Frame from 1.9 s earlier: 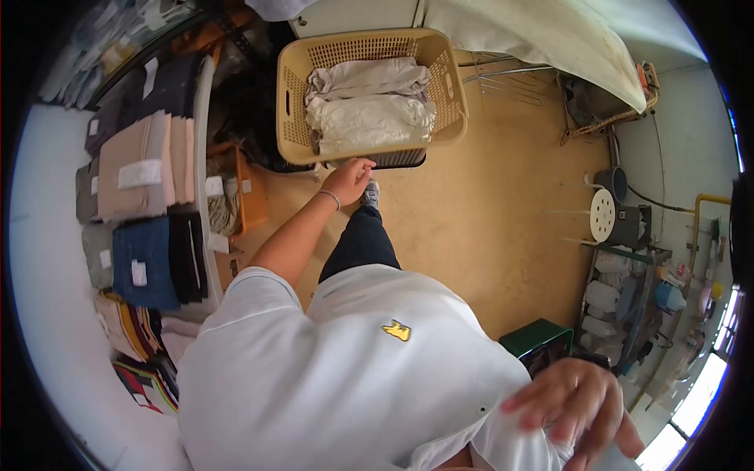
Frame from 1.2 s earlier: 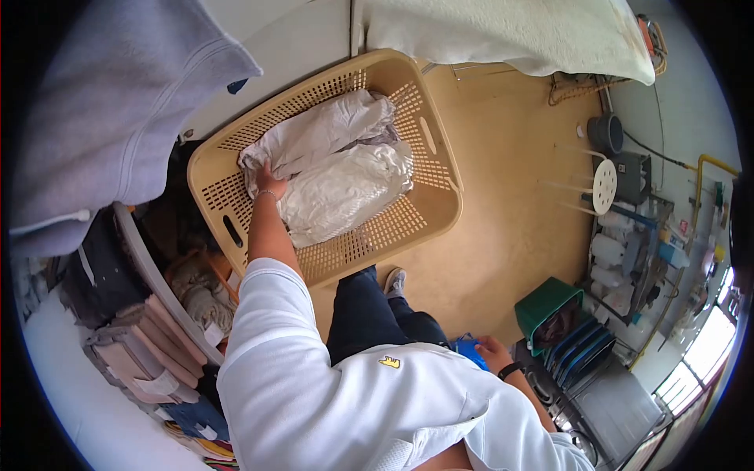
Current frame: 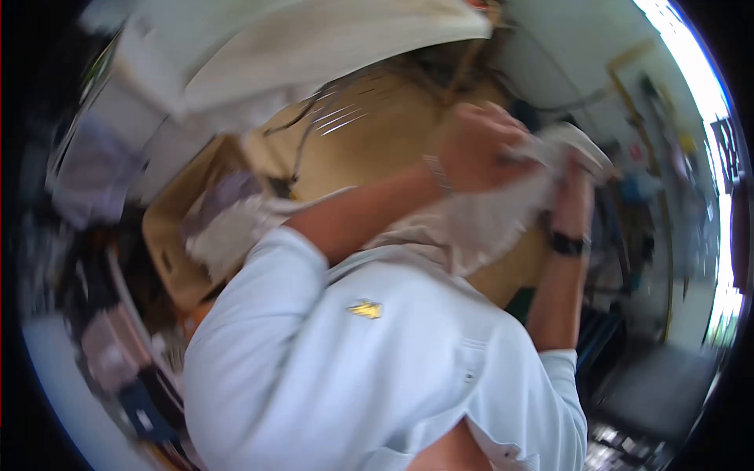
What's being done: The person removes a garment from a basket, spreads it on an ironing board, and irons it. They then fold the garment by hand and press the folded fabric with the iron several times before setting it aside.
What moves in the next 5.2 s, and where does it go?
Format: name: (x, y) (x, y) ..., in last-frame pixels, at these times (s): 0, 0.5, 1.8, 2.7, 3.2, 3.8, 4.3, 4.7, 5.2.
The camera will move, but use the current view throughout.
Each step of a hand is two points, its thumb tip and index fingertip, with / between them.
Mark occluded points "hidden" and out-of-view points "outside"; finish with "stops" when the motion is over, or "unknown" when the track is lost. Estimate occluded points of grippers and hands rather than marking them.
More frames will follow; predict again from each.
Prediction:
off-white skirt: (477, 224) (458, 97) outside outside (448, 16) (463, 24) (464, 0) outside outside
left hand: (533, 164)/(526, 142) (486, 57)/(484, 54) outside outside (375, 14)/(372, 5) (434, 30)/(430, 26) outside outside outside
right hand: (570, 154)/(557, 147) (538, 73)/(536, 70) outside outside (482, 11)/(477, 6) outside outside outside outside

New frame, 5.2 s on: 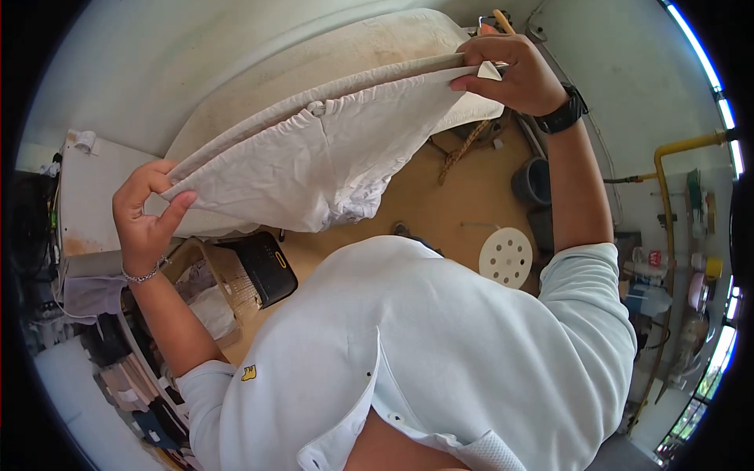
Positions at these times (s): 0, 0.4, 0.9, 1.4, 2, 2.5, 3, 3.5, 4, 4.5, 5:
off-white skirt: (330, 159) (316, 158) (315, 155) (321, 119) (327, 120) (331, 118) (331, 118) (331, 118) (316, 121) (308, 116) (297, 110)
orange iron with wooden handle: (492, 26) (492, 26) (492, 26) (492, 26) (492, 26) (492, 26) (502, 45) (355, 44) (335, 51) (305, 58) (270, 75)
left hand: (190, 187)/(165, 192) (191, 194)/(164, 193) (192, 170)/(182, 164) (244, 84)/(241, 83) (307, 63)/(264, 69) unknown
right hand: (458, 82)/(476, 66) (452, 90)/(458, 81) (449, 79)/(445, 63) (343, 44)/(346, 41) (341, 62)/(336, 44) (423, 24)/(428, 6) (502, 29)/(505, 39) (348, 32)/(351, 30) (332, 40)/(330, 38) (301, 48)/(301, 46) (253, 68)/(253, 61)

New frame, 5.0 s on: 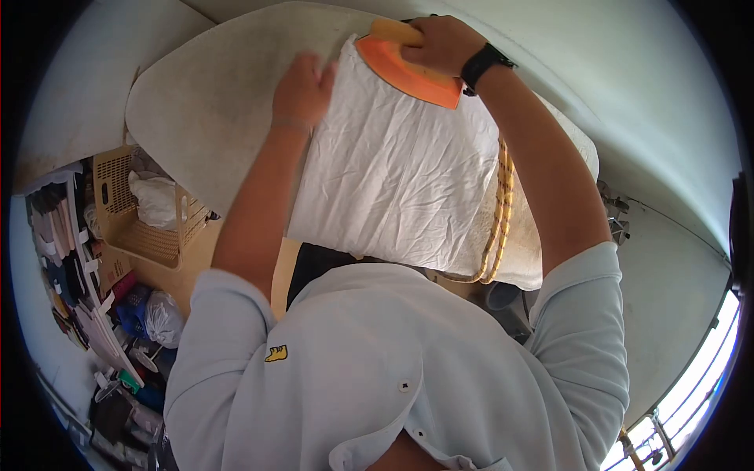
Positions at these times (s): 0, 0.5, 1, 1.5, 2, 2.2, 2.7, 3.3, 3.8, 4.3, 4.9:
off-white skirt: (395, 165) (375, 186) (388, 161) (392, 145) (399, 183) stops
orange iron with wooden handle: (409, 67) (372, 92) (311, 225) (317, 183) (357, 126) (339, 216) (474, 228) (479, 163) (406, 139) (453, 213) (494, 205)
left hand: (333, 63)/(316, 60) (301, 211)/(281, 190) (284, 236)/(276, 218) (288, 243)/(287, 239) (238, 230)/(239, 225) (238, 191)/(239, 181) (300, 185)/(291, 175) (318, 113)/(307, 117) (317, 124)/(300, 129) (307, 153)/(295, 151) (298, 157)/(284, 142)
right hand: (400, 44)/(410, 25) (355, 80)/(374, 72) (280, 272)/(301, 230) (280, 203)/(299, 163) (316, 113)/(350, 108) (310, 259)/(334, 224) (492, 223)/(493, 229) (496, 150)/(503, 144) (392, 136)/(408, 113) (472, 208)/(490, 209) (528, 194)/(528, 203)

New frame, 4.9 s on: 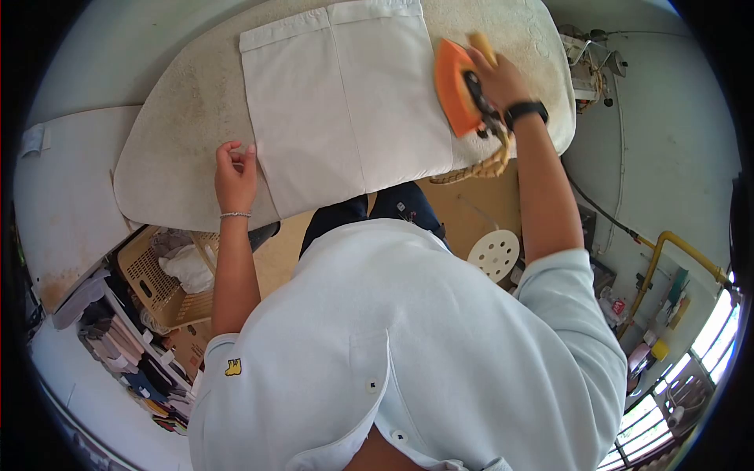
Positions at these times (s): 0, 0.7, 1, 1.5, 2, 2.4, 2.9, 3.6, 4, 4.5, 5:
off-white skirt: (348, 108) (348, 103) (343, 98) (392, 237) (353, 86) (345, 53) (347, 85) (348, 87) (347, 78) (348, 79) (349, 95)
orange iron with wooden handle: (464, 87) (549, 72) stops
left hand: (253, 145)/(238, 142) (243, 41)/(229, 46) (223, 38)/(217, 42) unknown
right hand: (469, 47)/(484, 60) (445, 12)/(452, 5) (416, 1)/(423, 0) unknown

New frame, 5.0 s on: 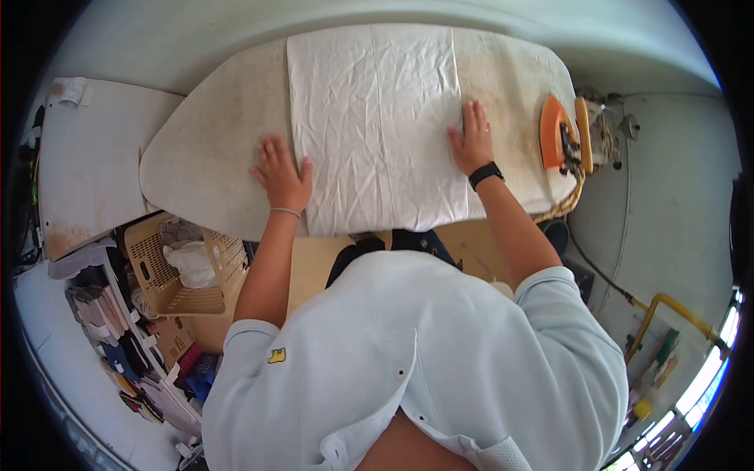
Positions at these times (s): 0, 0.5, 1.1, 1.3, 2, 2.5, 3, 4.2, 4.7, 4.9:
left hand: (316, 162)/(296, 134) (309, 213)/(303, 214) (298, 214)/(299, 216) (310, 219)/(311, 222) (312, 225)/(307, 226) (364, 191)/(348, 157) (371, 119)/(359, 80) (371, 197)/(352, 158) (322, 235)/(290, 225) (315, 239)/(300, 237)
right hand: (451, 127)/(465, 104) (472, 199)/(476, 196) (453, 204)/(460, 203) (470, 210)/(473, 207) (458, 212)/(463, 211) (407, 183)/(424, 150) (390, 124)/(398, 87) (453, 177)/(474, 145) (570, 125)/(573, 115) (569, 108)/(570, 105)

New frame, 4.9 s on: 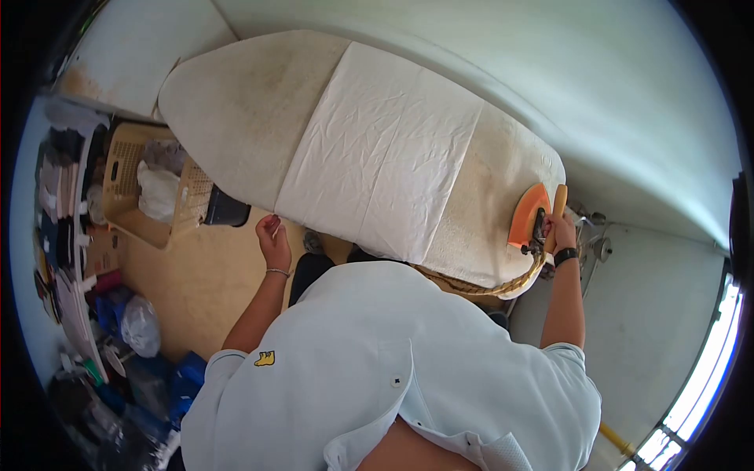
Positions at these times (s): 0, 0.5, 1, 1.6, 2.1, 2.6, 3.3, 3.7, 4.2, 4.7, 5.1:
off-white skirt: (379, 153) (372, 166) (373, 147) (370, 173) (363, 180) (380, 117) (363, 170) (379, 142) (378, 162) stops
orange iron with wooden handle: (535, 219) (425, 81) (364, 190) (387, 113) (355, 120) (334, 153) (320, 114) (299, 173) (282, 217) (443, 227) (419, 230)
left hand: (279, 222)/(268, 213) (279, 217)/(273, 212) (282, 216)/(280, 217) (282, 219)/(280, 220) (282, 221)/(280, 221) (283, 221)/(285, 221) (284, 229)/(285, 227) (282, 232)/(285, 230) (230, 250)/(234, 251) (274, 208)/(276, 206) (275, 206)/(272, 204)
right hand: (552, 206)/(553, 204) (433, 62)/(436, 63) (378, 192)/(366, 173) (394, 99)/(396, 86) (359, 108)/(356, 95) (338, 146)/(342, 125) (325, 105)/(326, 94) (304, 168)/(305, 146) (287, 217)/(282, 197) (452, 215)/(460, 208) (432, 227)/(432, 208)

